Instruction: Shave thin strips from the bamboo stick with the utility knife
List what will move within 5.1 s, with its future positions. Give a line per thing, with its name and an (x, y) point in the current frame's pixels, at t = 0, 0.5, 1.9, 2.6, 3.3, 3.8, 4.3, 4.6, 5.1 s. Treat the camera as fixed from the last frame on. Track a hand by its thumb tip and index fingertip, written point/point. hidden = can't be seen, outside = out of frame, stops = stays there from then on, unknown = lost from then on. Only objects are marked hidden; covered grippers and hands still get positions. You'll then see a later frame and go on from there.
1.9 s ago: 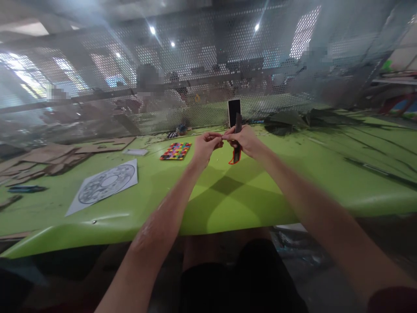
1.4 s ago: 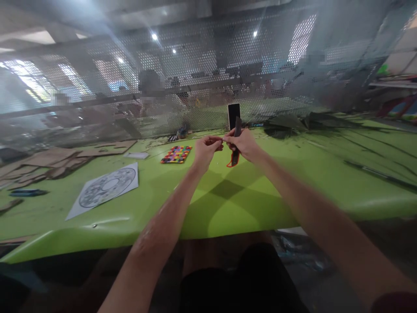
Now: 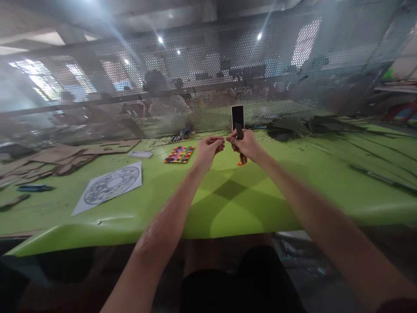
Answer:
orange and black utility knife: (241, 145) (242, 145) (241, 144) (242, 149) (240, 148) (239, 147) (241, 148) (241, 149) (256, 141)
left hand: (223, 141)/(222, 140) (222, 141)/(220, 138) (227, 142)/(227, 149) (224, 141)/(226, 150) (228, 143)/(227, 151) (227, 142)/(226, 150) (221, 138)/(223, 146) (222, 139)/(225, 146) (257, 206)/(281, 195)
right hand: (223, 136)/(230, 141) (226, 133)/(233, 139) (230, 138)/(231, 142) (227, 137)/(235, 145) (228, 140)/(231, 146) (227, 138)/(231, 144) (229, 137)/(232, 143) (227, 140)/(233, 145) (244, 127)/(248, 133)

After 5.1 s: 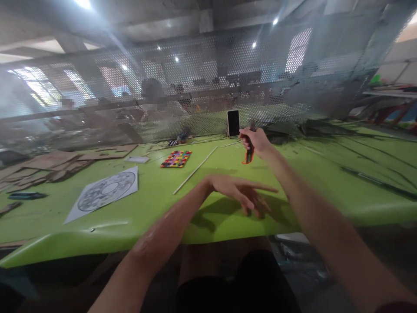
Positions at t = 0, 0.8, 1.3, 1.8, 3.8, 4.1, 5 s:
orange and black utility knife: (250, 144) (238, 152) (238, 151) (240, 149) (232, 152) (243, 172) (254, 167)
left hand: (251, 208)/(274, 196) (225, 155)/(225, 151) (226, 152)/(223, 153) (276, 255)/(277, 255) (254, 309)/outside (217, 227)/(221, 235) (218, 196)/(231, 191)
right hand: (239, 131)/(242, 136) (222, 146)/(231, 151) (227, 145)/(231, 149) (230, 144)/(233, 149) (220, 154)/(226, 156) (236, 187)/(236, 181) (241, 172)/(235, 175)

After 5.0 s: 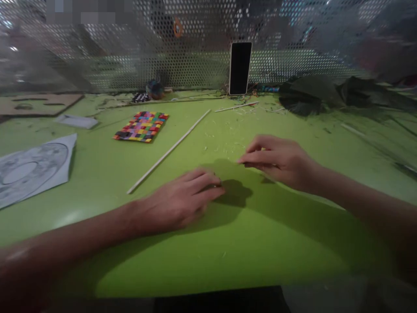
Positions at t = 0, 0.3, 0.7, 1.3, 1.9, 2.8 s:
orange and black utility knife: (274, 158) (259, 159) (256, 164) (256, 164) (259, 166) (258, 166)
left hand: (207, 198)/(227, 191) (208, 198)/(220, 195) (210, 200)/(219, 198) (209, 201)/(221, 201) (207, 199)/(220, 198) (207, 195)/(216, 198)
right hand: (249, 163)/(237, 165) (243, 178)/(232, 185) (243, 184)/(232, 190) (240, 185)/(230, 191) (239, 184)/(236, 192) (238, 187)/(237, 196)

